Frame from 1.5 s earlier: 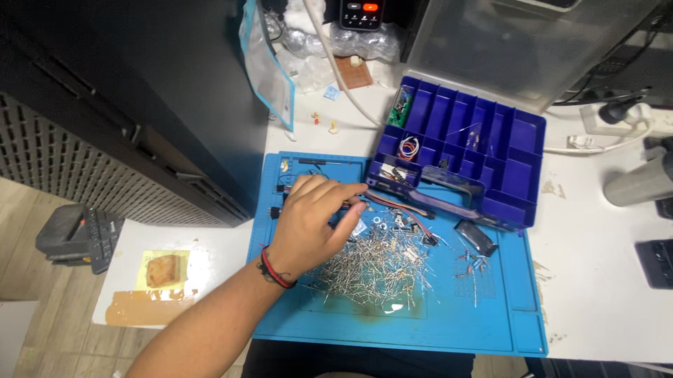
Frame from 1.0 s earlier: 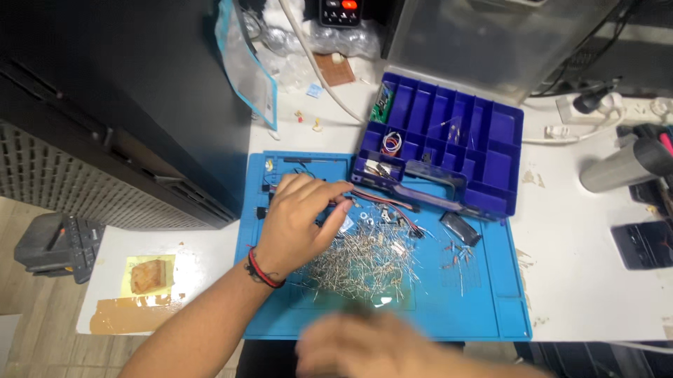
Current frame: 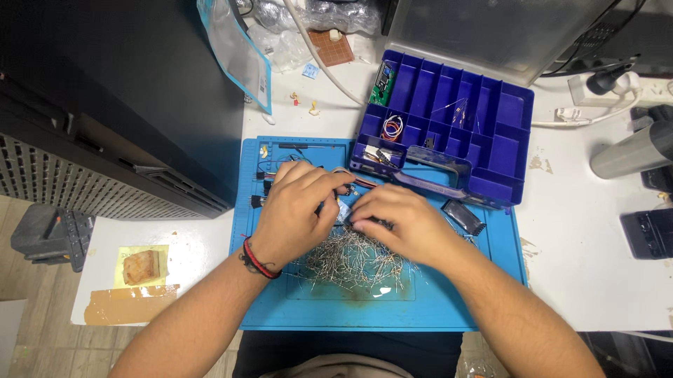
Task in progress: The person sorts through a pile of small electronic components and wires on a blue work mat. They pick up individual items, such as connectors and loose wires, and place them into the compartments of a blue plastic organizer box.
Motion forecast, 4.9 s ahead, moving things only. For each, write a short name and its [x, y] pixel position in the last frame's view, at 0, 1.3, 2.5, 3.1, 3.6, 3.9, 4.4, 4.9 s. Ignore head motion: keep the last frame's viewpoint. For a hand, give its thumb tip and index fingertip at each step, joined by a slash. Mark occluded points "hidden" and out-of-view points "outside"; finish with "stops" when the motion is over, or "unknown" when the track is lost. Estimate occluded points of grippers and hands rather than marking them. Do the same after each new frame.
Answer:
left hand: [331, 189]/[351, 180] [358, 207]/[364, 193] [364, 214]/[364, 191] [355, 201]/[362, 198] [350, 196]/[362, 195] [344, 192]/[359, 192] [352, 195]/[360, 197] [356, 200]/[363, 197]
right hand: [355, 225]/[352, 224] [370, 203]/[373, 200] [372, 201]/[377, 200] [368, 201]/[372, 200] [371, 200]/[372, 201] [377, 199]/[375, 204] [368, 207]/[372, 199] [371, 202]/[371, 204]

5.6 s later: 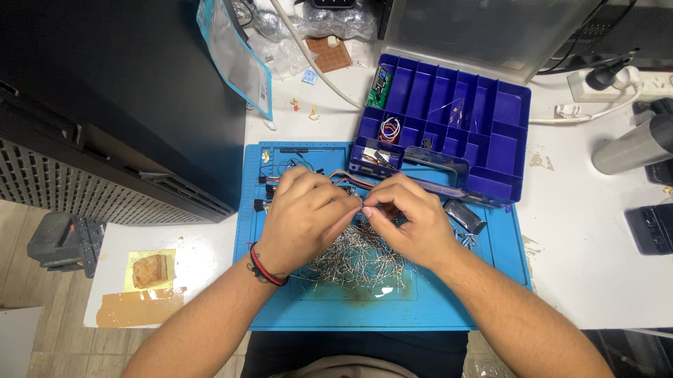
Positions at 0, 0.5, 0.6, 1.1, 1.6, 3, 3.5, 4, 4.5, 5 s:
small blue relay module: [342, 215] [342, 215] [342, 215] [342, 215] [342, 215] [342, 215] [342, 215] [342, 215] [351, 211] [359, 208]
left hand: [357, 206]/[360, 202] [351, 204]/[358, 203] [353, 204]/[359, 202] [348, 198]/[353, 194] [349, 192]/[345, 183] [305, 184]/[330, 172] [332, 220]/[347, 208] [334, 218]/[339, 209] [340, 218]/[339, 215] [349, 211]/[353, 209]
right hand: [367, 206]/[366, 204] [366, 205]/[364, 206] [367, 204]/[366, 206] [372, 200]/[371, 201] [494, 119]/[499, 117] [410, 182]/[404, 150] [408, 182]/[400, 155] [416, 177]/[408, 150] [405, 180]/[395, 159] [371, 214]/[364, 195]

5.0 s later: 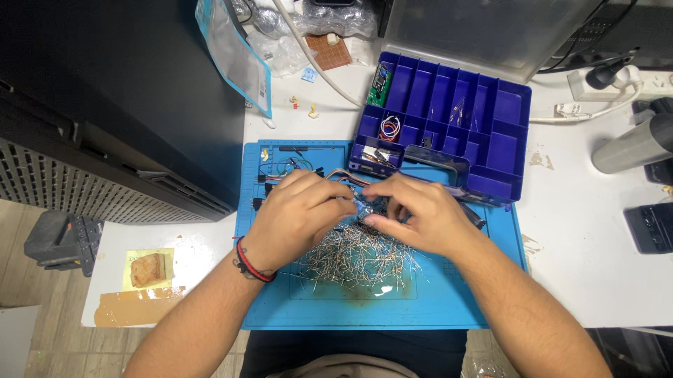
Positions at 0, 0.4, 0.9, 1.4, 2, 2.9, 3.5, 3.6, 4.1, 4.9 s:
small blue relay module: [360, 207] [350, 196] [362, 206] [378, 184] [408, 136] stops
left hand: [350, 210]/[353, 208] [345, 205]/[346, 206] [354, 219]/[356, 218] [354, 215]/[360, 210] [326, 182]/[335, 175] [284, 159]/[290, 155] [284, 221]/[274, 196] [286, 217]/[278, 192] [282, 236]/[281, 207] [352, 154]/[359, 135]
right hand: [371, 213]/[364, 194] [371, 209]/[368, 208] [372, 218]/[367, 194] [380, 191]/[380, 171] [416, 141]/[431, 104] [406, 173]/[397, 169] [394, 184]/[385, 181] [395, 183]/[385, 181] [396, 182]/[386, 176] [390, 192]/[378, 190]

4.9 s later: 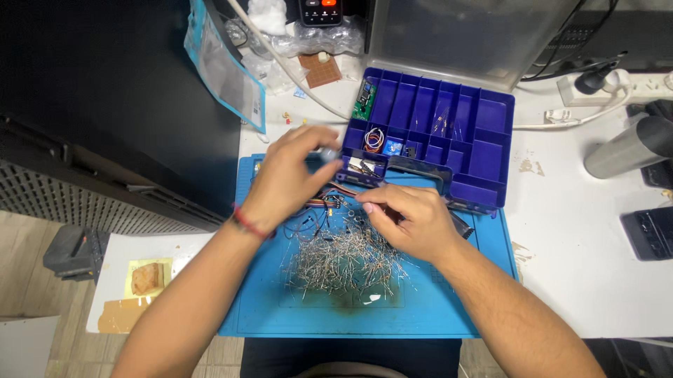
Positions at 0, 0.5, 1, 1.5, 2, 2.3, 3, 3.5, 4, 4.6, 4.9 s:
sensor module with white dome: [327, 155] [344, 137] [353, 140] stops
tiny component with wire leads: hidden hidden hidden hidden hidden hidden hidden [342, 228] [345, 214] [350, 206] [348, 210]
left hand: [334, 166]/[338, 148] [352, 142]/[354, 138] [348, 152]/[354, 139] [318, 200]/[323, 188] [317, 243]/[323, 227] [312, 220]/[324, 217] [319, 229]/[320, 234] [332, 230]/[335, 224] [334, 215]/[337, 213] [340, 217]/[337, 200] [343, 214]/[343, 206]
right hand: [368, 203]/[357, 200] [360, 209]/[348, 210] [365, 205]/[352, 203] [335, 249]/[334, 234] [345, 225]/[342, 221] [342, 248]/[343, 245] [343, 248]/[346, 248] [350, 230]/[354, 228] [354, 216]/[353, 210] [361, 203]/[356, 202] [358, 205]/[353, 205]

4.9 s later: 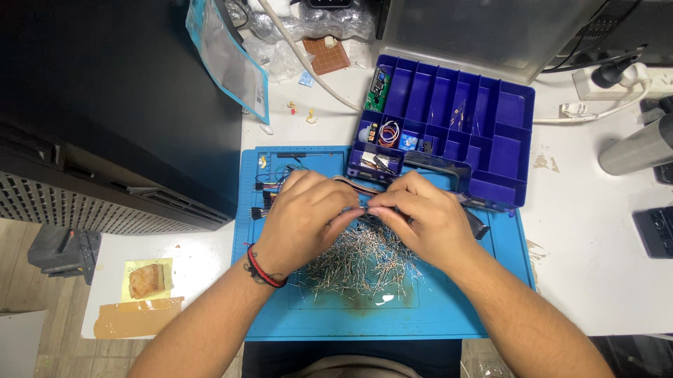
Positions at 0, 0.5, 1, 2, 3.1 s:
left hand: [359, 213]/[360, 204] [358, 211]/[359, 209] [359, 208]/[359, 198] [341, 219]/[339, 215] [363, 215]/[367, 203]
right hand: [376, 204]/[371, 204] [374, 206]/[367, 206] [460, 136]/[460, 131] [388, 194]/[385, 194] [373, 212]/[373, 213]

